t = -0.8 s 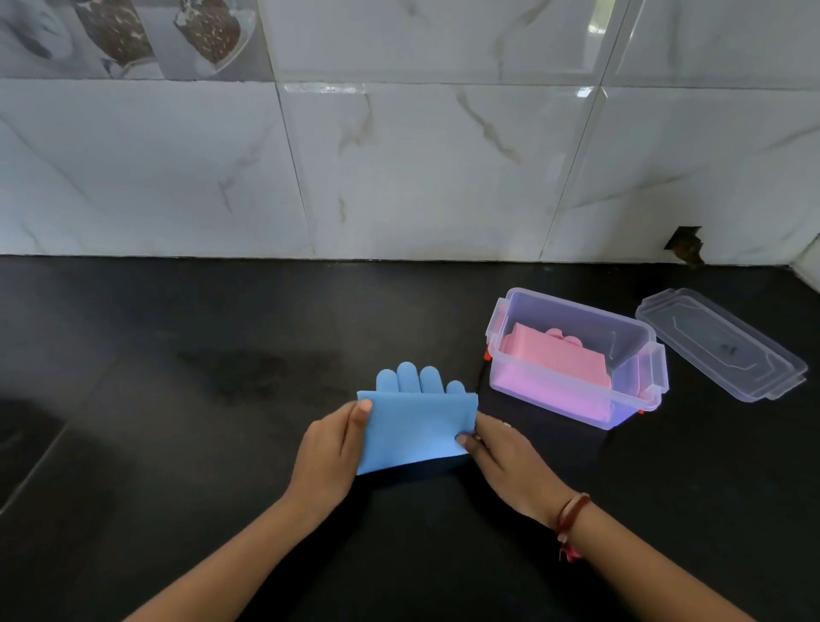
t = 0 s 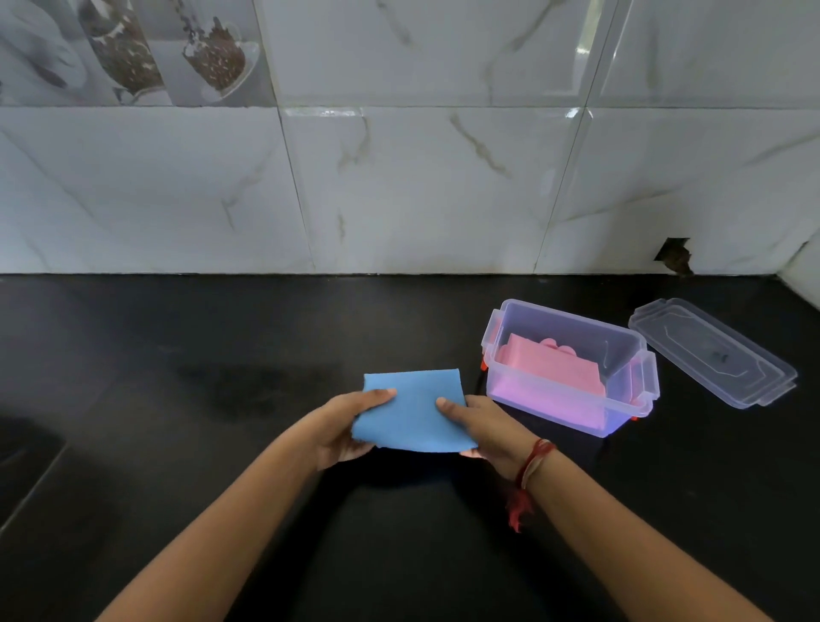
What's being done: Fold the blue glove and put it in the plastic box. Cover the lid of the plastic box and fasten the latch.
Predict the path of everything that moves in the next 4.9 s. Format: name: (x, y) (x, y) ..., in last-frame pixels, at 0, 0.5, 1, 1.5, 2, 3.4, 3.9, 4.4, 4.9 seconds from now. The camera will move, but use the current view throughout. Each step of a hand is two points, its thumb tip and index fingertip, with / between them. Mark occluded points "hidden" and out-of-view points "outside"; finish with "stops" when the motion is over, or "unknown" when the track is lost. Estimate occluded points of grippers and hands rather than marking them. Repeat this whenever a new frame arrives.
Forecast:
blue rubber glove: (414, 412) (563, 313) (566, 353) (524, 398) (534, 392) (469, 398) stops
clear plastic box with red latches: (568, 368) (568, 368) (568, 368) (537, 394) (544, 387) (468, 409) stops
clear plastic lid: (712, 351) (712, 351) (712, 351) (712, 351) (716, 344) (476, 382) (476, 386) (471, 390) (469, 391)
left hand: (398, 395)/(393, 401) (542, 294)/(541, 282) (547, 334)/(538, 308) (523, 372)/(494, 353) (607, 420)/(571, 358) (372, 337)/(398, 358) (410, 375)/(378, 383) (406, 376)/(403, 392) (400, 387)/(385, 366)
right hand: (436, 399)/(433, 407) (590, 314)/(589, 300) (589, 357)/(604, 308) (548, 376)/(541, 364) (670, 351)/(675, 338) (494, 317)/(494, 336) (477, 321)/(488, 342) (473, 340)/(488, 341) (544, 376)/(521, 373)

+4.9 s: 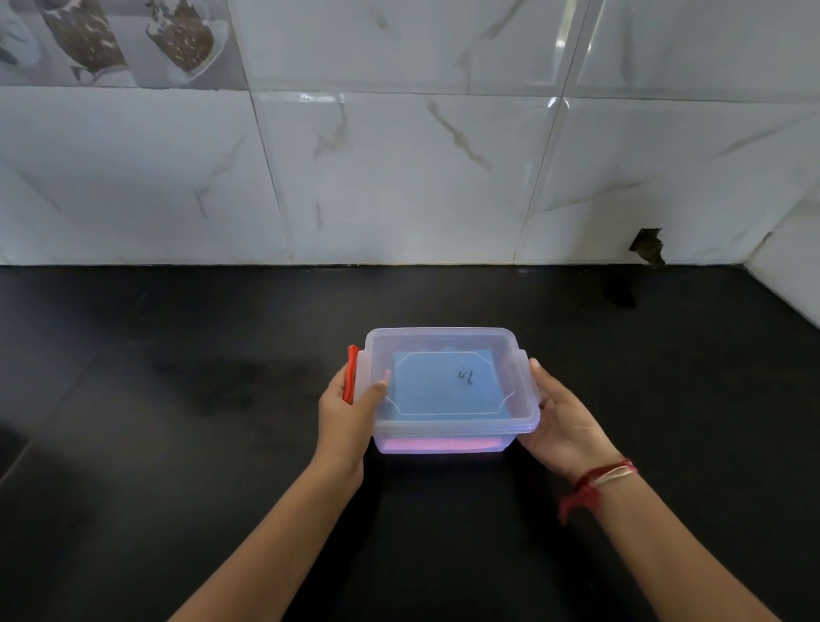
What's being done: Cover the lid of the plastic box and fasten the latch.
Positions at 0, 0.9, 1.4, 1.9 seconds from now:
clear plastic box with red latches: (446, 396) (445, 394) (448, 394) (460, 385)
clear plastic lid: (447, 380) (445, 378) (448, 378) (462, 369)
left hand: (379, 377)/(364, 356) (379, 374)/(355, 347) (379, 374)/(357, 342) (456, 384)/(424, 333)
right hand: (521, 364)/(499, 361) (512, 366)/(513, 345) (512, 365)/(526, 342) (478, 373)/(500, 341)

